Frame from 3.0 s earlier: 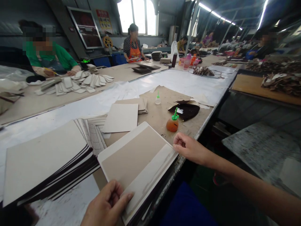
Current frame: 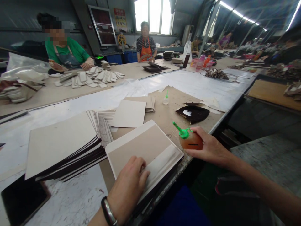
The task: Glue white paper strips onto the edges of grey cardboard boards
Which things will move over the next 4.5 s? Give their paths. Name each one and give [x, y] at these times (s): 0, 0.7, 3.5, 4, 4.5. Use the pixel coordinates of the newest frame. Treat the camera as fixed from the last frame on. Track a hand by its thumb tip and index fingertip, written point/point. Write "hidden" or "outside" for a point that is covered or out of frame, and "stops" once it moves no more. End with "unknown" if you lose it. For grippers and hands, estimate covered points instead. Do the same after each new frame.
grey cardboard board with white border: [142, 156] [142, 156] [142, 168] [147, 162] [149, 166]
white paper strip: [158, 168] [158, 168] [156, 194] [174, 188] [154, 196]
orange glue bottle with green nozzle: [190, 139] [180, 131] stops
left hand: [144, 171]/[145, 173] [116, 176]/[110, 162] unknown
right hand: [185, 150]/[188, 134] [182, 140]/[184, 133] [182, 155]/[183, 163] [173, 153]/[166, 154] [170, 154]/[163, 150]

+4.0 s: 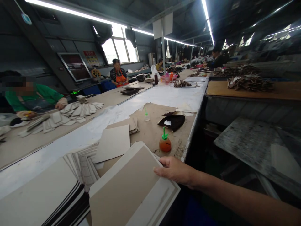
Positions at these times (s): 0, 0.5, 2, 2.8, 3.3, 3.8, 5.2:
grey cardboard board with white border: [132, 190] [140, 191] [111, 222] [121, 202] [117, 211] [117, 209] [113, 199]
white paper strip: [153, 206] [149, 217] outside outside outside outside [130, 224]
right hand: [153, 169]/[151, 172] [152, 171]/[149, 169] [134, 194]/[132, 189] [139, 184]/[138, 175] [139, 179]/[136, 175] [139, 167]/[136, 175] [146, 178]/[150, 178]

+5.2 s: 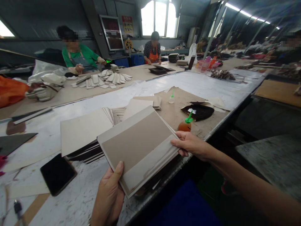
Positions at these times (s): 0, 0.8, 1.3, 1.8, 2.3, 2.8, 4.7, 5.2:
grey cardboard board with white border: [139, 146] [147, 149] [150, 149] [147, 148] [151, 147] stops
white paper strip: [150, 164] [155, 163] [154, 163] [152, 161] [158, 158] [152, 161] [168, 168] [153, 162]
left hand: [123, 162]/[124, 153] [134, 155]/[132, 156] [133, 154]/[135, 154] [127, 156]/[133, 159] [129, 167]/[131, 172] [129, 168]/[130, 172] unknown
right hand: [170, 141]/[172, 144] [165, 141]/[164, 130] [151, 150]/[148, 133] [153, 142]/[149, 137] [140, 168]/[139, 167] [140, 167]/[141, 172] [180, 141]/[178, 144] [179, 141]/[178, 142]

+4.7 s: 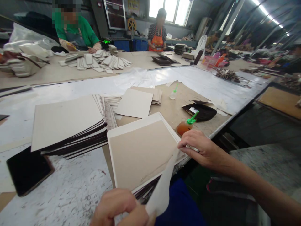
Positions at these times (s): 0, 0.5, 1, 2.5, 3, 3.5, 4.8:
white paper strip: [165, 181] [148, 170] [145, 157] hidden [184, 142] [151, 166] [152, 167]
right hand: [182, 148]/[180, 151] [181, 148]/[181, 149] [179, 137]/[176, 139] unknown

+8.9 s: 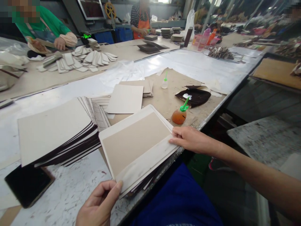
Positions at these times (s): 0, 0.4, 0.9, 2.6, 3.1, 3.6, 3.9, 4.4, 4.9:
white paper strip: [147, 161] [147, 161] [145, 161] [146, 164] [141, 162] [142, 164] [142, 164] [142, 164] [147, 166]
right hand: [170, 140]/[179, 141] [170, 139]/[179, 141] [169, 139]/[179, 141] [174, 125]/[176, 129] [136, 159]/[131, 132] [138, 162]/[131, 137] [142, 153]/[131, 136] [151, 132]/[147, 120] [172, 129]/[168, 136]

